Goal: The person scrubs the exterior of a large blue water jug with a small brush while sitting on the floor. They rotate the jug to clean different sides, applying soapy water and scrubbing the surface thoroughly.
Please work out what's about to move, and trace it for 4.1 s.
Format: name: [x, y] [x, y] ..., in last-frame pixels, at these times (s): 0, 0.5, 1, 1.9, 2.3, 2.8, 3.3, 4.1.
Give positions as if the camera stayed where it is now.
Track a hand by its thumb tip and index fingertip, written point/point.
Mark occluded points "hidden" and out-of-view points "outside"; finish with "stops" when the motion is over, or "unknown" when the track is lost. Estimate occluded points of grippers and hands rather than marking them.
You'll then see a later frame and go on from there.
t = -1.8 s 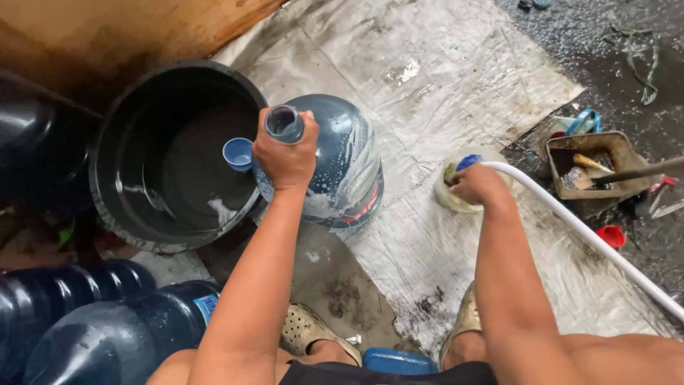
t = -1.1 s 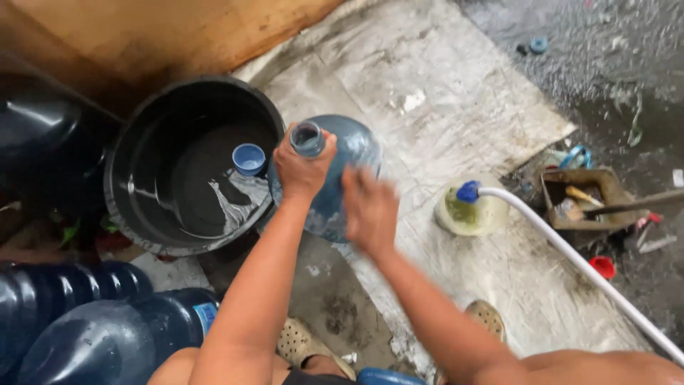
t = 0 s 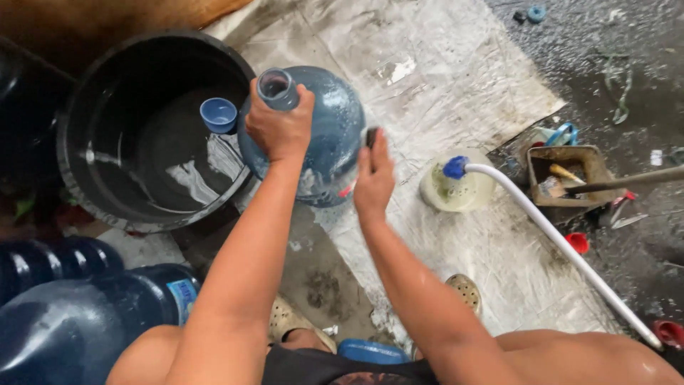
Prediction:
large blue water jug with red label: [308, 135] [311, 132] [314, 132] [307, 131] [312, 135] [349, 167] [330, 158] [323, 155]
small dark scrub brush: [372, 138] [348, 180] [366, 159] [347, 90] [347, 120] [354, 195] [338, 203] [323, 202]
left hand: [298, 90]/[274, 87] [299, 93]/[279, 88] [300, 91]/[279, 86] [302, 89]/[284, 88] [303, 89]/[287, 87] [353, 132]/[338, 122] [324, 121]/[319, 118] [333, 113]/[311, 113]
right hand: [364, 150]/[381, 132] [341, 188]/[360, 169] [363, 170]/[373, 160] [339, 105]/[341, 80] [342, 139]/[341, 113] [347, 208]/[337, 190] [332, 215]/[325, 198] [334, 213]/[308, 197]

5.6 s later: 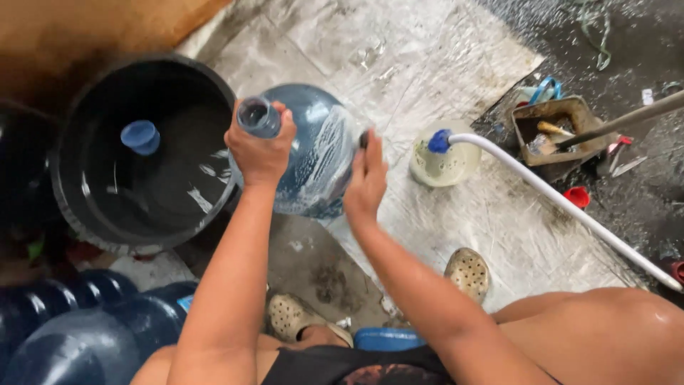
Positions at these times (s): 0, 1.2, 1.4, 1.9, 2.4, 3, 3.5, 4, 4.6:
large blue water jug with red label: [301, 150] [305, 144] [299, 141] [296, 141] [318, 165] [290, 161] [281, 157] [288, 155] [287, 150]
small dark scrub brush: [364, 140] [337, 170] [349, 124] [344, 107] [360, 126] [335, 116] [303, 92] [307, 94] [332, 150]
left hand: [284, 115]/[272, 112] [277, 104]/[267, 104] [269, 103]/[257, 101] [269, 103]/[257, 101] [310, 153]/[305, 128] [267, 116]/[256, 114] [264, 118]/[251, 114] stops
right hand: [358, 153]/[372, 132] [329, 186]/[340, 159] [343, 136]/[354, 116] [341, 120]/[348, 96] [361, 142]/[353, 118] [338, 127]/[334, 105] [305, 104]/[299, 82] [312, 105]/[303, 84] [327, 163]/[333, 139]

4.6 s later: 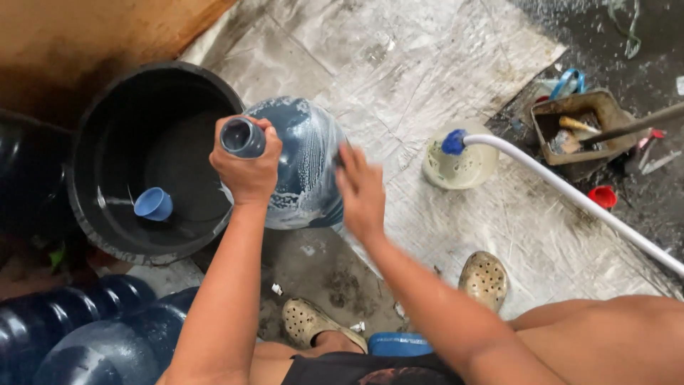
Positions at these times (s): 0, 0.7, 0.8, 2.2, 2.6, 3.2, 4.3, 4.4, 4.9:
small dark scrub brush: [342, 158] [361, 158] [353, 184] [343, 148] [318, 215] [355, 177] [297, 179] [296, 130] [293, 83]
left hand: [272, 129]/[256, 126] [273, 129]/[257, 126] [271, 128]/[255, 125] [273, 129]/[257, 129] [273, 130]/[258, 129] [275, 127]/[256, 124] [272, 126]/[262, 125] [269, 128]/[261, 126] [267, 128]/[244, 103]
right hand: [338, 172]/[342, 146] [357, 170]/[372, 148] [347, 197]/[361, 172] [335, 149]/[333, 125] [314, 227]/[307, 220] [347, 176]/[352, 171] [295, 185]/[283, 164] [301, 149]/[289, 134] [295, 84]/[292, 75]

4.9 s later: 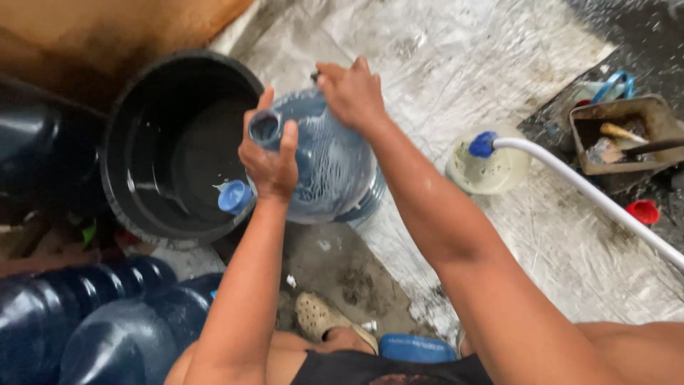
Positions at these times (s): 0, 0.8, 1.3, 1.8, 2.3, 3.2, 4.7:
large blue water jug with red label: [321, 157] [320, 153] [316, 157] [309, 163] [307, 163] [330, 204] [333, 256]
small dark scrub brush: [320, 77] [304, 128] [317, 172] [307, 86] [296, 106] [327, 219] [308, 242]
left hand: [293, 123]/[271, 96] [295, 125]/[276, 104] [299, 125]/[284, 123] [295, 118]/[271, 99] [303, 126]/[278, 97] [232, 186]/[224, 192] [253, 216]/[251, 220]
right hand: [322, 79]/[319, 69] [307, 138]/[295, 116] [313, 189]/[304, 164] [304, 92]/[298, 81] [298, 118]/[283, 108] [317, 233]/[307, 215] [314, 262]/[290, 246]

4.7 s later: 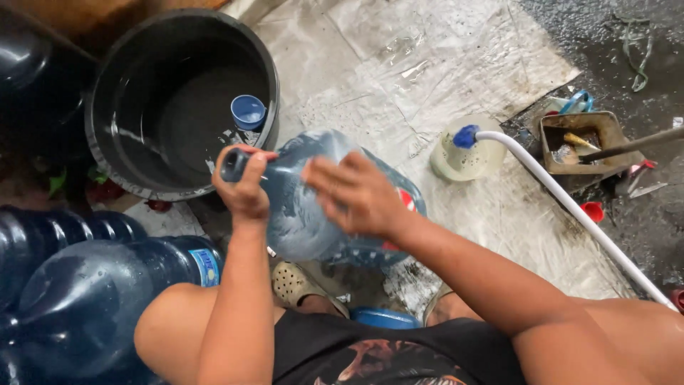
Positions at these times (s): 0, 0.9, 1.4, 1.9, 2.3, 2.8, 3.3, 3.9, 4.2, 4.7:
large blue water jug with red label: [333, 201] [326, 180] [335, 199] [328, 214] [329, 213] [330, 221] [338, 194] [329, 211] [332, 211] [329, 217]
small dark scrub brush: [318, 174] [310, 156] [326, 117] [342, 142] [320, 172] [340, 141] [313, 184] [302, 207] [314, 184] [305, 196]
left hand: [264, 151]/[261, 156] [222, 156]/[222, 158] [256, 160]/[251, 158] [264, 152]/[253, 151] [253, 155]/[243, 150] [255, 163]/[247, 157] [235, 137]/[237, 151] [245, 155]/[235, 150] [244, 155]/[234, 150] [244, 160]/[234, 156]
right hand: [320, 196]/[302, 175] [307, 174]/[300, 156] [316, 122]/[312, 102] [336, 146]/[335, 126] [316, 187]/[312, 165] [337, 147]/[335, 133] [305, 200]/[297, 180] [302, 221]/[286, 206] [305, 200]/[298, 178] [298, 213]/[284, 193]

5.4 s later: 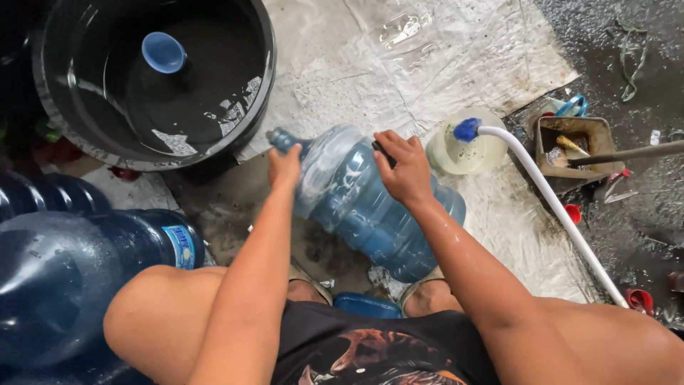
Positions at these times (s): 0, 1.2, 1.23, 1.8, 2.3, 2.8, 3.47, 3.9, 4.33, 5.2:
large blue water jug with red label: [372, 201] [372, 193] [373, 199] [369, 202] [367, 200] [365, 202] [368, 204] [369, 200] [370, 205] [363, 219]
small dark scrub brush: [382, 151] [402, 136] [392, 147] [357, 169] [378, 151] [371, 131] [351, 138] [370, 181] [393, 183] [448, 222]
left hand: [298, 145]/[275, 150] [362, 153]/[358, 125] [361, 153]/[357, 126] [343, 178]/[333, 143] [338, 180]/[324, 145] [338, 182]/[320, 145] [335, 185]/[317, 147] [343, 178]/[325, 143] [343, 181]/[325, 144] [315, 181]/[298, 163]
right hand: [376, 154]/[376, 135] [389, 141]/[404, 131] [378, 151]/[395, 138] [343, 190]/[345, 162] [375, 157]/[379, 141] [366, 137]/[369, 122] [349, 149]/[352, 131] [359, 203]/[363, 176] [382, 206]/[389, 181] [444, 220]/[445, 216]

